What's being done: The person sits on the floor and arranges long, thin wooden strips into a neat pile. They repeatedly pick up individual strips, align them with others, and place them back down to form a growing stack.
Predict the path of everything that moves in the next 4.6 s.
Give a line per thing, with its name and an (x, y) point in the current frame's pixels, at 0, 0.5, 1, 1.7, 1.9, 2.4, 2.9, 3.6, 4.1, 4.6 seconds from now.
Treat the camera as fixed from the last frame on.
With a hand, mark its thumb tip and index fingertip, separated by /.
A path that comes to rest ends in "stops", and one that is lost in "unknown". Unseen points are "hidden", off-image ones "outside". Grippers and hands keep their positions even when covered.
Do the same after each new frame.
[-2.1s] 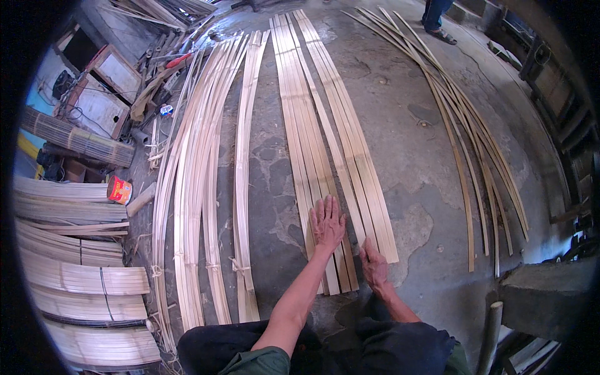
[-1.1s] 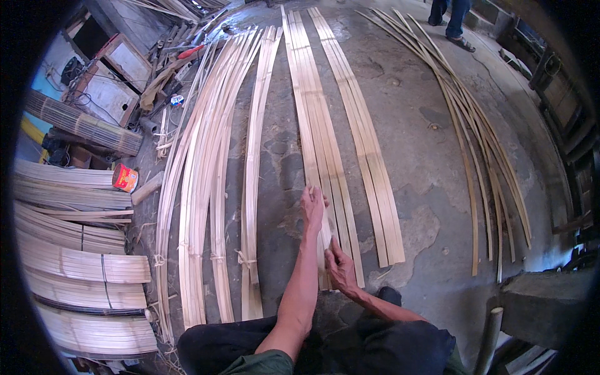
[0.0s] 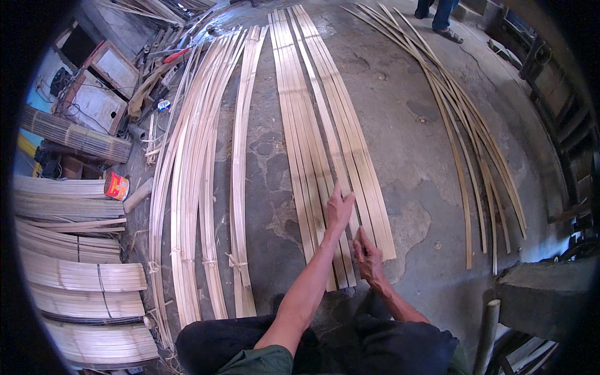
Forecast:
long thin bamboo strip: (364, 145) (364, 145) (371, 148) (333, 146) (333, 148) (322, 148) (291, 146) (282, 156) (287, 156) (275, 152)
left hand: (351, 194)/(343, 184) (355, 196)/(337, 179) (345, 196)/(333, 183) (335, 208)/(328, 191) (335, 207)/(328, 191) (324, 192)/(322, 188) (300, 189)/(291, 180) (293, 202)/(285, 194) (298, 204)/(288, 196) (233, 192)/(231, 179)
right hand: (356, 243)/(362, 228) (383, 238)/(387, 225) (391, 235)/(392, 230) (352, 252)/(356, 238) (354, 255)/(357, 239) (351, 260)/(352, 246) (315, 269)/(318, 245) (303, 278)/(303, 252) (308, 279)/(308, 253) (314, 254)/(313, 244)

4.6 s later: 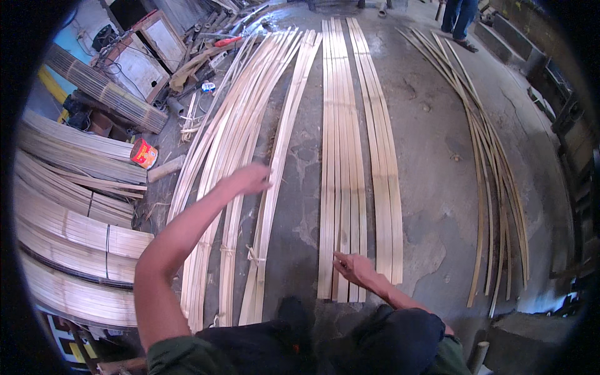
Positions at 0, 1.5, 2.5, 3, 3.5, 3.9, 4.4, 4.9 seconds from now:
tied bundle of bamboo strips: (277, 164) (228, 177) (209, 203) (211, 191) stops
long thin bamboo strip: (393, 155) (393, 155) (393, 155) (393, 155) (399, 179) (397, 175) (327, 171) (314, 172)
left hand: (274, 188)/(273, 176) (249, 321)/(241, 310) (217, 265)/(216, 265) (298, 271)/(290, 255) (345, 277)/(343, 260) (344, 265)/(341, 252) (333, 222)/(334, 222) (320, 242)/(313, 232)
right hand: (336, 264)/(337, 254) (212, 256)/(218, 246) (389, 261)/(390, 254) (394, 267)/(403, 254) (405, 263)/(405, 260) (402, 259)/(400, 262) (329, 254)/(325, 259) (336, 264)/(333, 262)

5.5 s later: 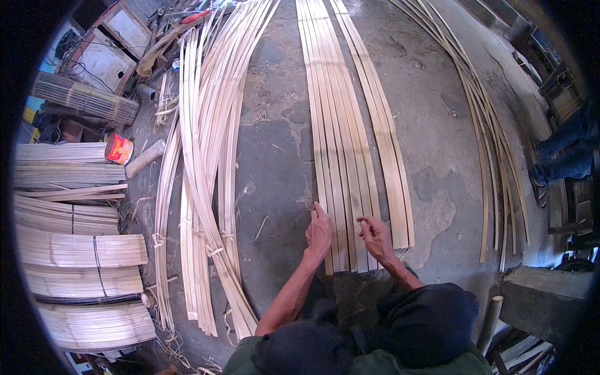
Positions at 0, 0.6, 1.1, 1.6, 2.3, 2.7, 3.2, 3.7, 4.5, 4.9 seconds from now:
long thin bamboo strip: (393, 133) (393, 137) (396, 128) (323, 131) (311, 140) (311, 134) stops
long thin bamboo strip: (385, 133) (385, 133) (385, 133) (385, 133) (385, 133) (388, 137) (388, 135) (362, 130) (301, 137) (303, 140)
left hand: (329, 217)/(315, 204) (329, 218)/(315, 203) (331, 218)/(318, 202) (335, 192)/(329, 187) (324, 219)/(310, 207) (324, 219)/(310, 205) (323, 218)/(311, 204) (345, 203)/(336, 190) (315, 210)/(301, 198) (317, 213)/(303, 200)
right hand: (364, 222)/(360, 220) (409, 221)/(414, 211) (407, 218)/(408, 213) (338, 222)/(332, 223) (383, 212)/(380, 209) (401, 219)/(404, 210) (405, 217)/(407, 210) (380, 214)/(379, 212) (367, 218)/(366, 212) (391, 219)/(398, 204)

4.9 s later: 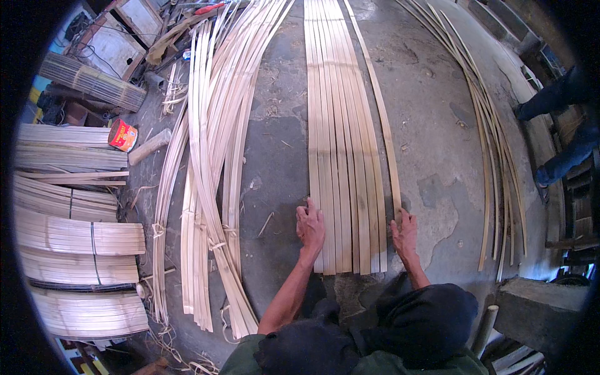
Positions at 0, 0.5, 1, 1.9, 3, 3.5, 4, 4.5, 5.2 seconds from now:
long thin bamboo strip: (388, 137) (395, 131) (319, 128) (304, 142) (314, 120) stops
long thin bamboo strip: (312, 139) (317, 124) stops
long thin bamboo strip: (373, 138) (373, 138) (373, 138) (374, 143) (391, 128) (424, 117) (438, 126) (441, 142) (441, 142)
long thin bamboo strip: (365, 138) (365, 138) (365, 138) (365, 138) (365, 138) (365, 138) (365, 138) (367, 127) (400, 115)
left hand: (320, 213)/(308, 198) (328, 209)/(314, 193) (329, 186)/(323, 179) (314, 207)/(297, 196) (370, 234)/(370, 213) (341, 250)/(336, 230) (326, 262)/(320, 243) (323, 265)/(318, 249) (323, 265)/(320, 249)
right hand: (394, 223)/(402, 208) (398, 217)/(402, 211) (341, 232)/(338, 222) (379, 227)/(381, 215) (383, 224)/(385, 214) (401, 212)/(410, 201) (421, 210)/(428, 200) (360, 222)/(367, 205) (420, 201)/(418, 198)

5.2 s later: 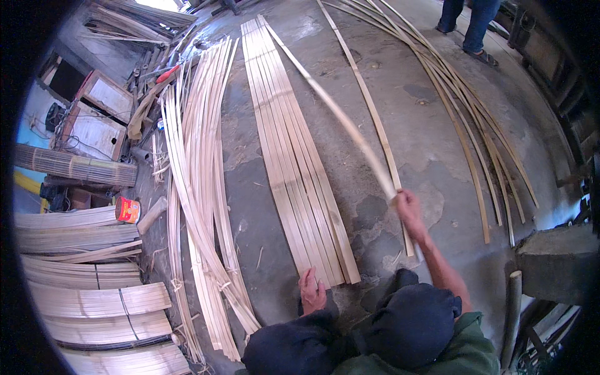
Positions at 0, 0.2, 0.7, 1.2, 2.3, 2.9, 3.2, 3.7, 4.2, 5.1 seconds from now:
long thin bamboo strip: (346, 124) (389, 100) (412, 110) (418, 120) stops
long thin bamboo strip: (315, 149) (315, 149) (315, 149) (321, 152) (412, 140) (414, 145) stops
long thin bamboo strip: (308, 150) (308, 150) (308, 150) (308, 150) (308, 150) (319, 151) (393, 116) (452, 111) (448, 108) (441, 115)
left hand: (321, 282)/(314, 268) (322, 282)/(315, 268) (324, 281)/(318, 268) (343, 268)/(338, 253) (350, 269)/(337, 248) (348, 269)/(335, 245) (343, 269)/(334, 249) (326, 272)/(321, 253) (312, 281)/(306, 266) (338, 270)/(336, 253)
right hand: (399, 196)/(397, 194) (438, 178)/(443, 169) (452, 177)/(457, 166) (349, 226)/(354, 221) (421, 214)/(428, 201) (350, 240)/(351, 239) (427, 198)/(429, 192) (495, 164)/(497, 160) (493, 159)/(498, 154) (327, 237)/(334, 233)

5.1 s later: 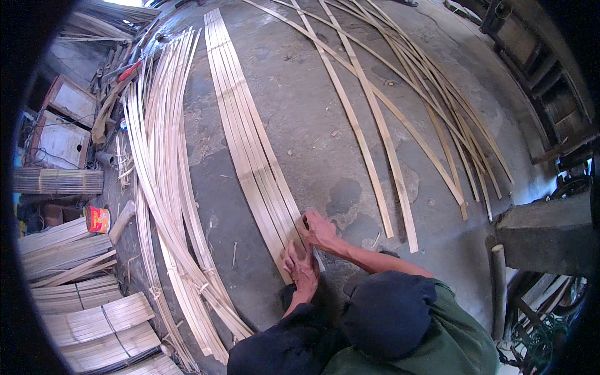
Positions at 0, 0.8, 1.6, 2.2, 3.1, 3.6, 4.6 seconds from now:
long thin bamboo strip: (261, 148) (261, 148) (261, 148) (263, 155) (398, 109) (397, 114) (397, 114)
long thin bamboo strip: (254, 150) (254, 150) (254, 150) (254, 150) (254, 150) (254, 150) (350, 121)
long thin bamboo strip: (268, 146) (287, 132) (346, 118) (345, 130) stops
left hand: (314, 258)/(310, 241) (313, 251)/(296, 236) (300, 246)/(286, 234) (301, 243)/(294, 234) (288, 244)/(263, 232) (286, 238)/(264, 229) (291, 237)/(270, 234)
right hand: (299, 226)/(305, 220) (325, 202)/(324, 200) (364, 192)/(370, 179) (296, 230)/(299, 227) (446, 171)/(448, 163) (334, 212)/(333, 207) (374, 194)/(381, 173)

